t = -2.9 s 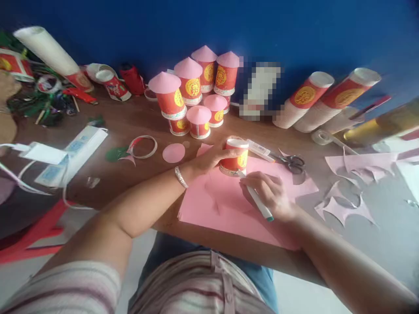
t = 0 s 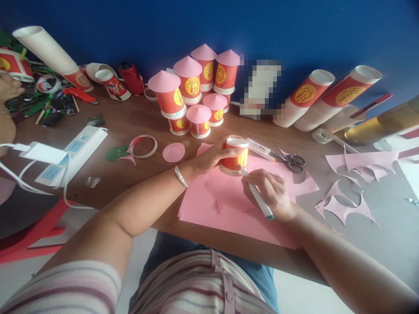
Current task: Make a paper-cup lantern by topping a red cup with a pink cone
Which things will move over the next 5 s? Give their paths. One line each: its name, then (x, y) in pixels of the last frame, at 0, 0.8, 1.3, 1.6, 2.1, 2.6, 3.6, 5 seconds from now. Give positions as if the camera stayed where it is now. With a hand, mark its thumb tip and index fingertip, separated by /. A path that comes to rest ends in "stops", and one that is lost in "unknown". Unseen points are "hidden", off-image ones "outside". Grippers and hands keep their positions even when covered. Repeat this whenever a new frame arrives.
white marker with teal end: (259, 199) (256, 206) (252, 205) (251, 207) (252, 206) (258, 201) (258, 199) (259, 197)
left hand: (249, 149)/(251, 145) (245, 149)/(244, 143) (239, 145)/(243, 138) (247, 150)/(244, 140) (244, 149)/(245, 143) (245, 149)/(244, 145) (244, 151)/(243, 146) (244, 154)/(244, 148)
right hand: (247, 178)/(243, 182) (245, 188)/(240, 194) (242, 191)/(235, 197) (239, 193)/(235, 199) (241, 193)/(235, 199) (245, 185)/(240, 187) (245, 182)/(242, 186) (245, 179)/(242, 182)

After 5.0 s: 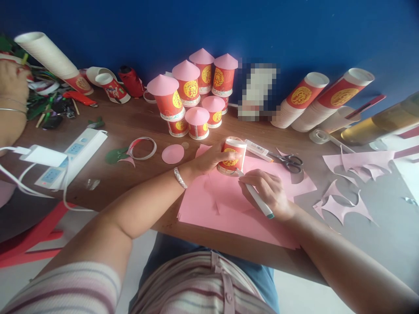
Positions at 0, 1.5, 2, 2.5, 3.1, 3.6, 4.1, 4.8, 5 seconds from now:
left hand: (242, 155)/(242, 149) (244, 150)/(241, 153) (244, 152)/(240, 152) (247, 151)/(240, 153) (247, 154)/(238, 153) (248, 153)/(239, 154) (246, 147)/(241, 152) stops

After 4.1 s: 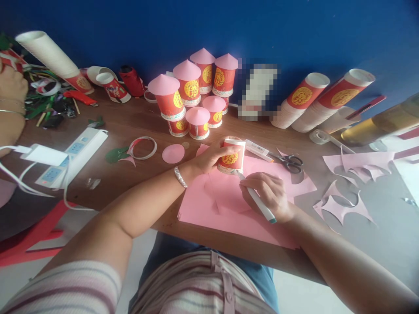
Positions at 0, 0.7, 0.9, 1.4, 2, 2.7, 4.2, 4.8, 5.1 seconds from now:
white marker with teal end: (258, 200) (255, 202) (254, 200) (255, 201) (253, 208) (252, 206) (254, 204) stops
left hand: (246, 147)/(242, 152) (243, 147)/(239, 151) (243, 148)/(238, 152) (244, 148)/(240, 152) (243, 148)/(246, 148) (238, 145)/(242, 140) (247, 155)/(240, 151) (246, 155)/(245, 144) (248, 155)/(245, 146)
right hand: (244, 182)/(242, 186) (243, 186)/(237, 189) (243, 185)/(237, 188) (244, 183)/(241, 189) (242, 192)/(237, 198) (240, 193)/(234, 198) (242, 187)/(238, 191) stops

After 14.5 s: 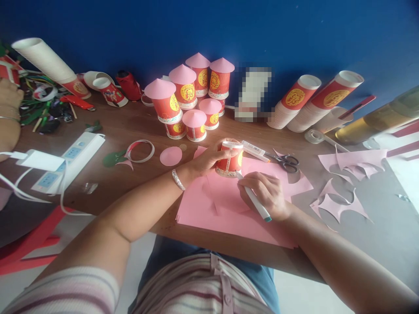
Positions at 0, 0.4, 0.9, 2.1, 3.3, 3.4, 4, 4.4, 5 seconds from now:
left hand: (245, 149)/(243, 150) (244, 151)/(238, 154) (248, 156)/(244, 153) (236, 148)/(240, 143) (241, 156)/(241, 148) stops
right hand: (243, 183)/(239, 186) (243, 181)/(238, 184) (241, 185)/(235, 188) (239, 187)/(235, 195) (243, 182)/(239, 184) (243, 182)/(239, 184) (244, 181)/(240, 184) (244, 182)/(241, 187) (241, 186)/(236, 190)

